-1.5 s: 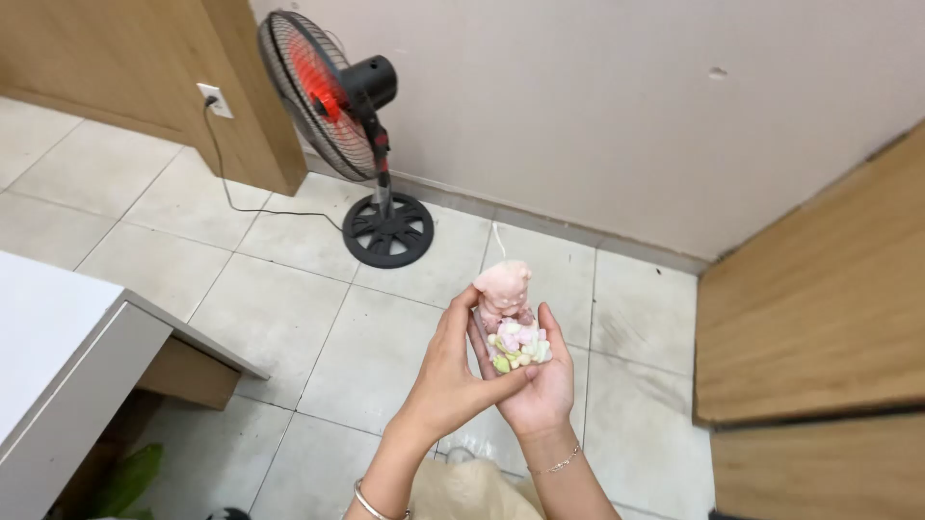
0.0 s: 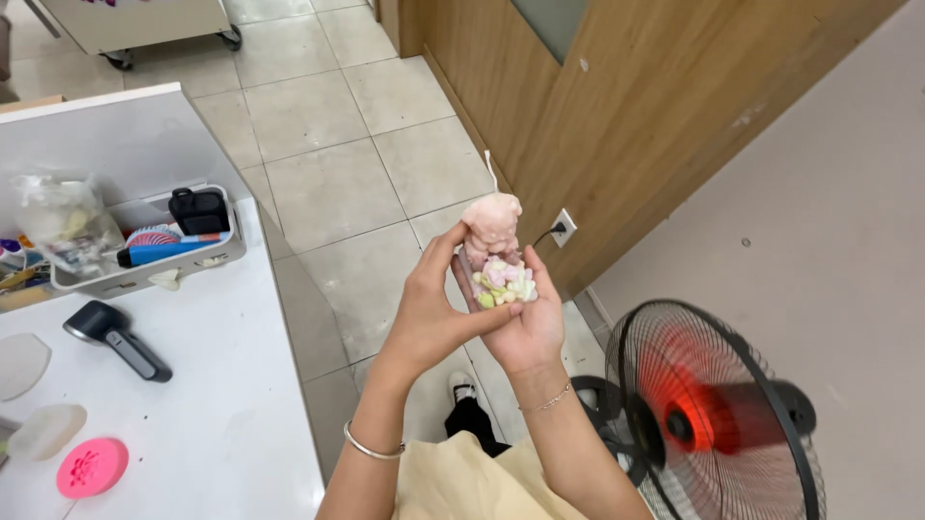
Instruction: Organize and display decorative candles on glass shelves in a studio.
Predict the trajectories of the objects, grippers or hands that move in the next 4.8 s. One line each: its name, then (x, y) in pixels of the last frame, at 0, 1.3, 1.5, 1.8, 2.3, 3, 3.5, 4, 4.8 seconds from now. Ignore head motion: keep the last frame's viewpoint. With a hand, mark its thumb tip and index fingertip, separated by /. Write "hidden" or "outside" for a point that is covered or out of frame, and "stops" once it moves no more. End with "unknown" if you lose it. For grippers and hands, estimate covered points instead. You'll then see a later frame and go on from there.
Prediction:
pink bear candle with flower base: (496, 251) outside outside outside outside outside outside outside outside
left hand: (517, 312)/(470, 223) outside outside outside outside outside outside outside outside
right hand: (529, 248)/(493, 227) outside outside outside outside outside outside outside outside

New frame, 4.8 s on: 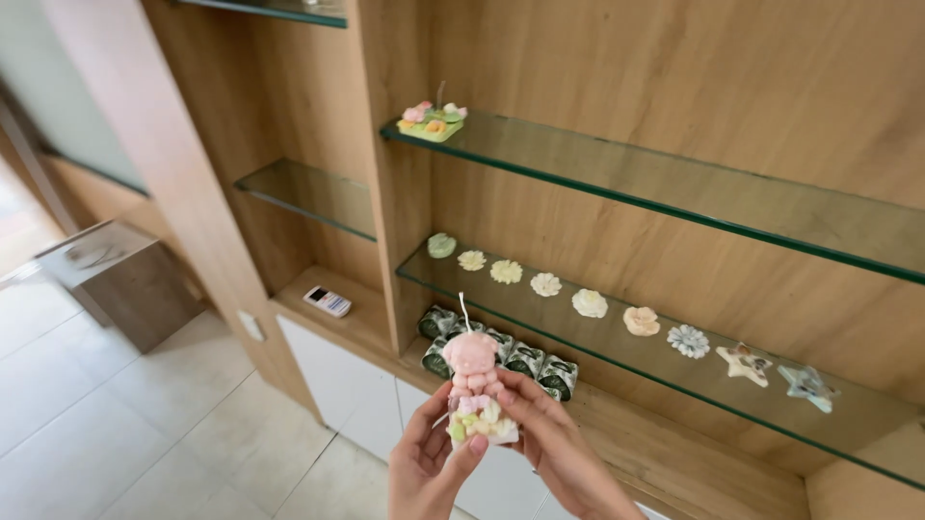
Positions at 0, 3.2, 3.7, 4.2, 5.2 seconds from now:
pink bear candle with flower base: (476, 390) (588, 131) (596, 160) hidden hidden
right hand: (512, 393)/(487, 375) (559, 109)/(580, 83) (728, 307)/(718, 304) (604, 519)/outside outside

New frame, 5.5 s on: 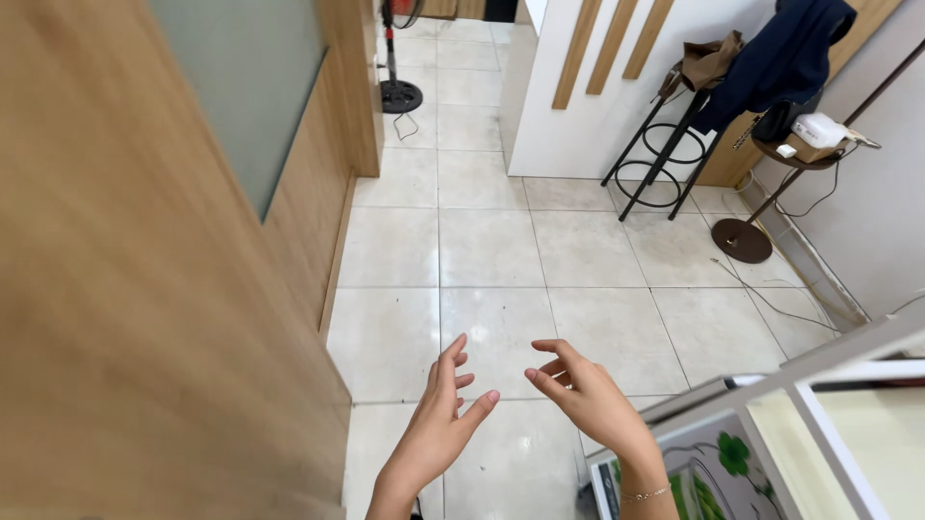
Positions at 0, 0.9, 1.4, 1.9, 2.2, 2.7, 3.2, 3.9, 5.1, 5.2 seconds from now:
left hand: (500, 389)/(465, 337) (466, 108)/(458, 101) (495, 32)/(495, 36) outside outside outside outside outside outside outside
right hand: (528, 368)/(534, 348) (533, 92)/(523, 99) (527, 52)/(513, 29) outside outside outside outside outside outside outside

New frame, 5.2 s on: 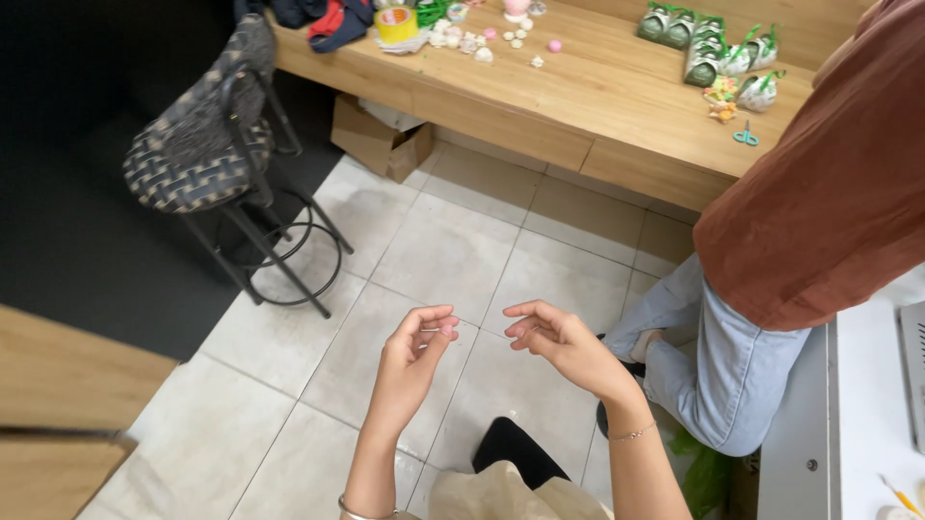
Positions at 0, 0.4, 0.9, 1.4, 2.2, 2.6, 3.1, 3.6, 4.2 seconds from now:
pink star-shaped rose candle: hidden outside outside outside outside outside (519, 5) (511, 5) outside
left hand: (446, 327)/(451, 308) (429, 158)/(435, 154) (444, 36)/(448, 37) outside outside (478, 5)/(480, 4) (472, 15)/(473, 15) (474, 13)/(473, 14) (483, 2)/(481, 6)
right hand: (525, 332)/(506, 315) (490, 163)/(476, 156) (488, 42)/(476, 34) outside (527, 25)/(538, 10) (522, 48)/(528, 26) (514, 45)/(522, 36) (506, 46)/(517, 34) (499, 32)/(506, 41)

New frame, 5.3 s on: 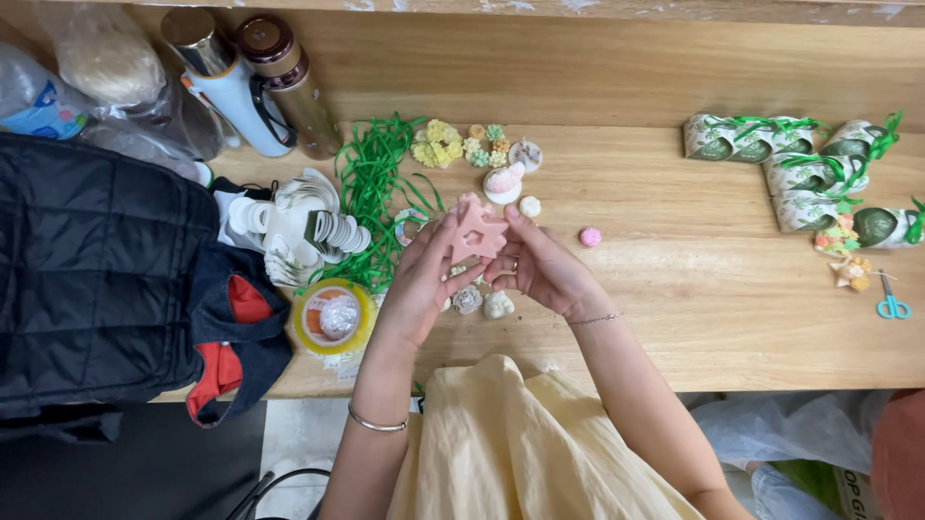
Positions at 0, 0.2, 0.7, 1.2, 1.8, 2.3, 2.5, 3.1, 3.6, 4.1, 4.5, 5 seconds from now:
pink star-shaped rose candle: (477, 233) (479, 234) (474, 224) (466, 225) (491, 202) (527, 194) (543, 185) (556, 177) (568, 179) (589, 166) (611, 177) (573, 199)
left hand: (445, 222)/(466, 211) (454, 234)/(467, 224) (438, 227)/(460, 213) (436, 233)/(444, 214) (456, 215)/(466, 196) (476, 198)/(494, 183) (488, 195)/(500, 179) (501, 205)/(512, 175) (519, 207)/(529, 177) (535, 197)/(549, 171) (577, 222)/(560, 166) (565, 261)/(541, 193)
right hand: (516, 210)/(486, 233) (520, 213)/(492, 236) (476, 257)/(484, 235) (460, 258)/(468, 242) (491, 233)/(494, 223) (680, 227)/(689, 229) (694, 265)/(718, 245) (534, 234)/(537, 216) (533, 230)/(543, 223) (558, 229)/(567, 219) (631, 222)/(588, 196) (607, 209)/(537, 198)

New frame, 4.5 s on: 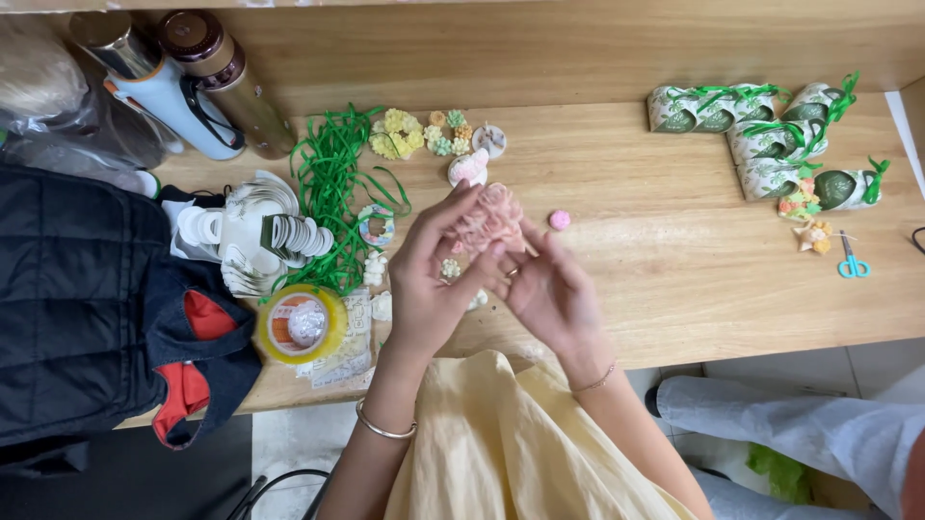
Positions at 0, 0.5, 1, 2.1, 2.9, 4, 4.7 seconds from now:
pink star-shaped rose candle: (487, 221) (462, 250) (385, 329) outside outside outside hidden
left hand: (490, 246)/(465, 190) (486, 284)/(449, 221) (430, 335)/(365, 295) outside unknown
right hand: (549, 235)/(508, 210) (528, 221)/(456, 217) (466, 253)/(418, 288) outside unknown

